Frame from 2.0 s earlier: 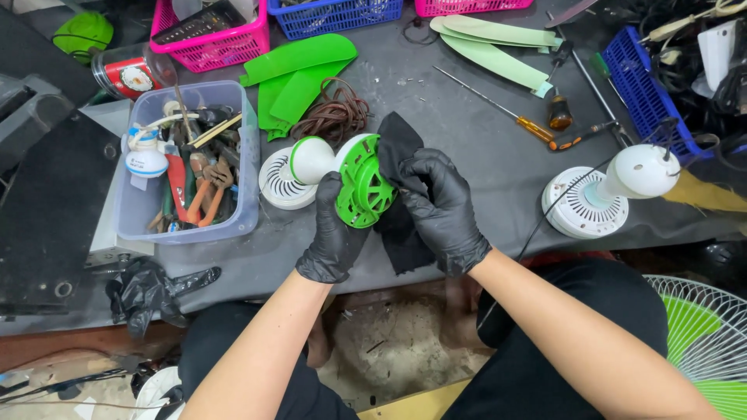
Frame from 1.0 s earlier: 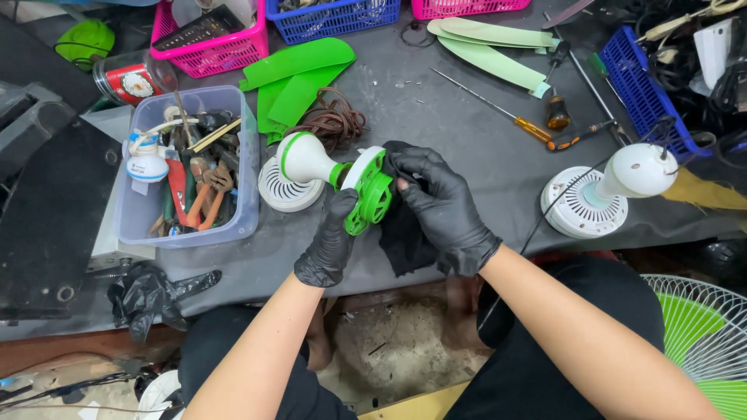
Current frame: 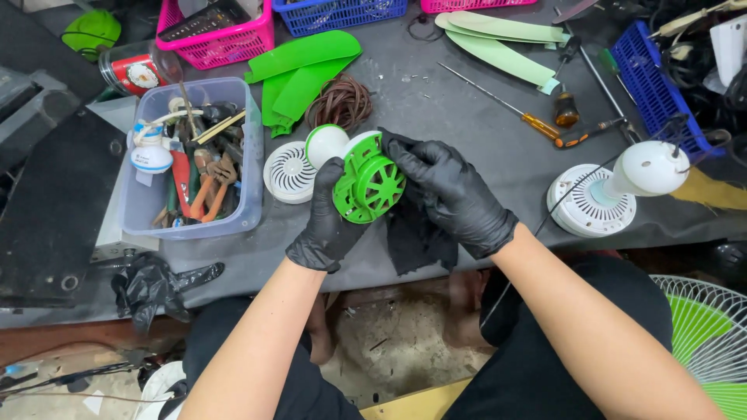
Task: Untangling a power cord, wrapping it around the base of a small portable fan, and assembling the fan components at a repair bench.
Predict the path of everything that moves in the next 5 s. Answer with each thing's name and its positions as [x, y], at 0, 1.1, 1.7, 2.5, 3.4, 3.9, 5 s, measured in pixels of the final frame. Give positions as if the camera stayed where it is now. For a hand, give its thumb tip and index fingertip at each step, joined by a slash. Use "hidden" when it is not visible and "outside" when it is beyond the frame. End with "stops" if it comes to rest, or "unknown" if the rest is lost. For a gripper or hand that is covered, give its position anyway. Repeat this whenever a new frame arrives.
white and green fan motor body with brown cord: [356, 173] [331, 171] [329, 171] [335, 172] [367, 179] [391, 193] [385, 194]
black cleaning cloth: [414, 231] [388, 214] [387, 228] [381, 226] [417, 227] [437, 242] [452, 205]
left hand: [335, 157]/[356, 155] [306, 179]/[316, 177] [290, 164]/[319, 146] [326, 165]/[349, 149] [408, 202]/[387, 164] [421, 232]/[402, 189] [405, 248]/[379, 184]
right hand: [394, 146]/[390, 162] [388, 189]/[381, 170] [390, 197]/[379, 182] [391, 195]/[387, 188] [433, 142]/[435, 168] [417, 151]/[416, 151] [472, 127]/[472, 118]

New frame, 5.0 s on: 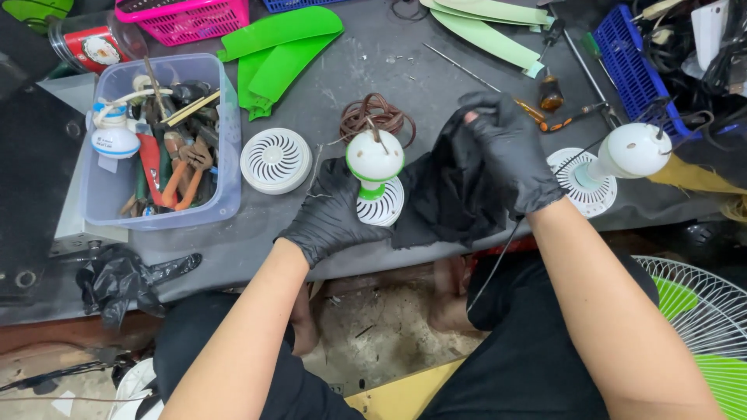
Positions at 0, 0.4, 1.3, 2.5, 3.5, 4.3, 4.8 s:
white and green fan motor body with brown cord: [376, 178] [371, 179] [363, 177] [365, 182] [363, 184] [357, 184] [351, 182]
black cleaning cloth: [444, 190] [424, 184] [433, 189] [410, 211] [439, 192] [445, 191] [436, 192]
left hand: [396, 234]/[369, 168] [392, 230]/[367, 169] [390, 237]/[359, 166] [387, 214]/[353, 163] [372, 228]/[340, 170] [382, 235]/[350, 165] [368, 236]/[340, 170]
right hand: [465, 109]/[465, 100] [381, 214]/[376, 198] [389, 211]/[373, 203] [398, 189]/[391, 180] [387, 195]/[387, 191] [365, 184]/[366, 171] [361, 194]/[361, 175]

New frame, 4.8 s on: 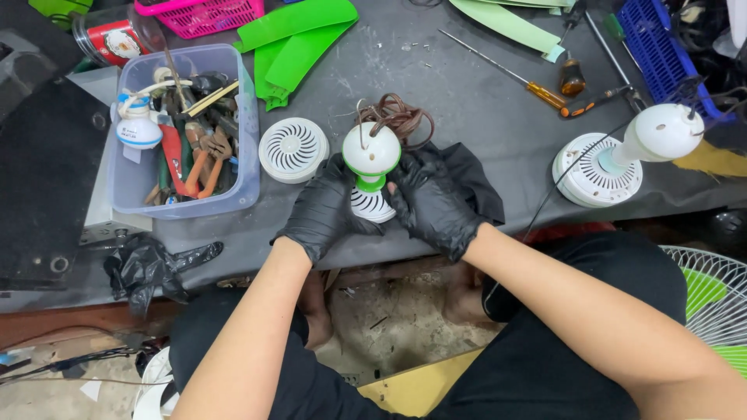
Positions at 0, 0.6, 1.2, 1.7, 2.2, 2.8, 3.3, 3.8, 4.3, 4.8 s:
white and green fan motor body with brown cord: [371, 171] [372, 168] [385, 174] [379, 173] [378, 173] [388, 161] [393, 165] [393, 166] [388, 162] [392, 166]
black cleaning cloth: [458, 180] [453, 181] [457, 189] [429, 207] [443, 178] [433, 198] [432, 201] [434, 199] [432, 190] [432, 202]
left hand: [388, 225]/[361, 159] [390, 220]/[361, 159] [397, 203]/[394, 156] [393, 228]/[374, 151] [409, 227]/[370, 158] [406, 199]/[386, 155] [409, 170]/[400, 151] [359, 130]/[407, 144] [352, 148]/[368, 119] [415, 174]/[380, 137]
right hand: [382, 182]/[382, 164] [394, 213]/[391, 187] [399, 238]/[387, 232] [415, 176]/[412, 162] [393, 217]/[394, 203] [410, 183]/[417, 174] [410, 182]/[412, 172] [406, 187]/[414, 177] [414, 182]/[424, 169] [416, 177]/[430, 175]

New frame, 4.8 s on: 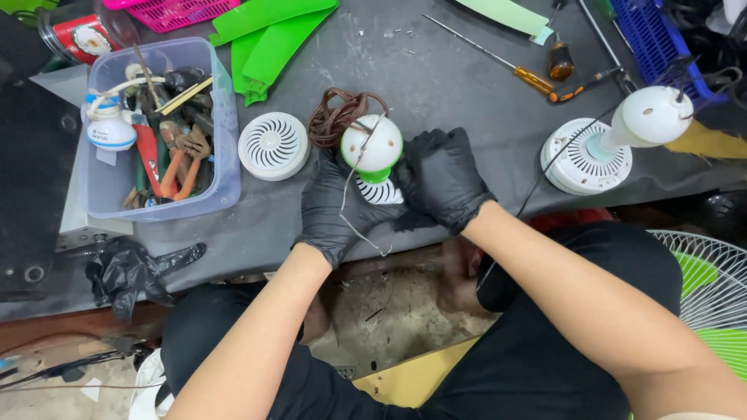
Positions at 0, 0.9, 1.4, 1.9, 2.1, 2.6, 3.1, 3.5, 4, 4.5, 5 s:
black cleaning cloth: [417, 196] [441, 161] [464, 138] [440, 148] [440, 144] [420, 123] [414, 128] [410, 137] [421, 148] [428, 154] [425, 159]
round white vented fan cover: [273, 145] [283, 140] [293, 119] [274, 95] [275, 89] [311, 43] [320, 53] [325, 83] [336, 62] [355, 74] [360, 70]
left hand: [395, 169]/[358, 131] [328, 182]/[297, 127] [304, 131]/[267, 71] [298, 99]/[242, 62] [264, 63]/[261, 52] [272, 17]/outside [281, 23]/[312, 4] [300, 75]/[317, 61] [348, 81]/[338, 29] [379, 100]/[360, 30] [377, 102]/[368, 22]
right hand: [399, 171]/[414, 168] [454, 74]/[446, 78] [496, 12]/[509, 12] [437, 41]/[430, 44] [450, 55]/[444, 38] [369, 21]/[367, 2] [350, 70]/[336, 44] [374, 35]/[372, 16] [354, 52]/[359, 40] [365, 44]/[365, 41] [359, 45]/[361, 46]

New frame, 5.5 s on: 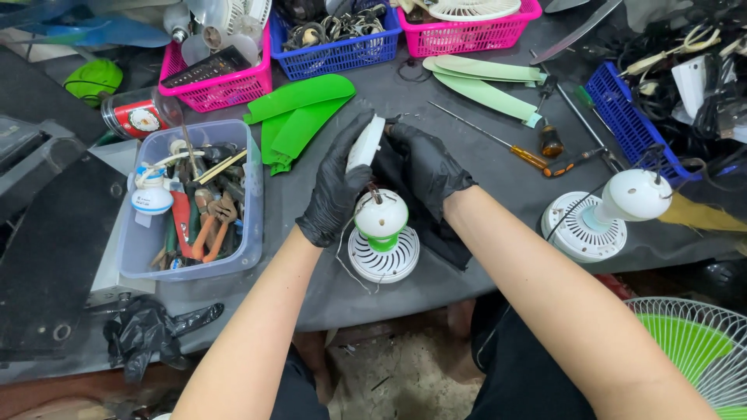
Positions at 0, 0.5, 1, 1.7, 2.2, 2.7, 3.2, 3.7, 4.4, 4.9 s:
white and green fan motor body with brown cord: [382, 236] [382, 236] [382, 236] [382, 236] [382, 236] [382, 236] [382, 236] [401, 249] [381, 236] [305, 179]
black cleaning cloth: [430, 222] [430, 224] [402, 163] [398, 173] [499, 212] [504, 197] stops
round white vented fan cover: [365, 145] [371, 155] [349, 144] [330, 129] [277, 160] [393, 193] [445, 145] [414, 165] [454, 175] [440, 177]
left hand: [375, 167]/[370, 113] [386, 172]/[375, 115] [334, 140]/[343, 126] [336, 134]/[315, 91] [288, 184]/[244, 120] [427, 222]/[388, 171] [390, 265]/[387, 235] [430, 258]/[401, 201] [423, 279]/[398, 222] [260, 184]/[314, 150]
right hand: [375, 124]/[374, 131] [374, 123]/[370, 130] [373, 111]/[374, 106] [375, 162]/[372, 156] [475, 140]/[472, 145] [427, 209]/[412, 154] [473, 141]/[455, 127] [436, 147]/[421, 137] [465, 159]/[468, 140] [426, 206]/[444, 140]

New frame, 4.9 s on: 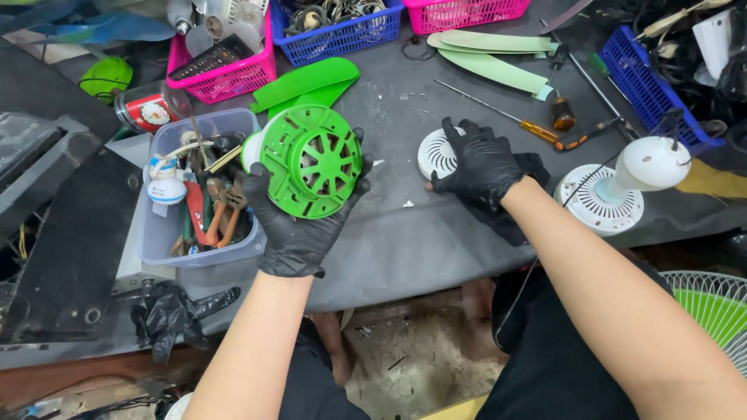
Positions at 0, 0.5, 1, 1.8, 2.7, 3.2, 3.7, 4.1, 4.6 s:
white and green fan motor body with brown cord: [303, 161] [328, 173] [343, 179] [343, 184] [341, 185] [341, 182] [347, 182] [351, 182] [361, 184]
round white vented fan cover: [444, 155] [446, 151] [428, 179] [391, 187] [389, 192] [385, 192] [388, 193] [401, 192] [419, 194]
left hand: [259, 167]/[313, 132] [312, 176]/[346, 140] [337, 179]/[357, 154] [358, 184]/[357, 182] [364, 178]/[367, 168] [364, 179]/[369, 167] [371, 181]/[378, 165] [383, 182]/[385, 153] [403, 207]/[399, 168]
right hand: [430, 186]/[447, 117] [469, 188]/[438, 99] [428, 233]/[425, 113] [390, 234]/[389, 139] [393, 229]/[382, 151] [385, 227]/[376, 155] [388, 225]/[380, 155] [390, 230]/[390, 148] [402, 233]/[407, 145]

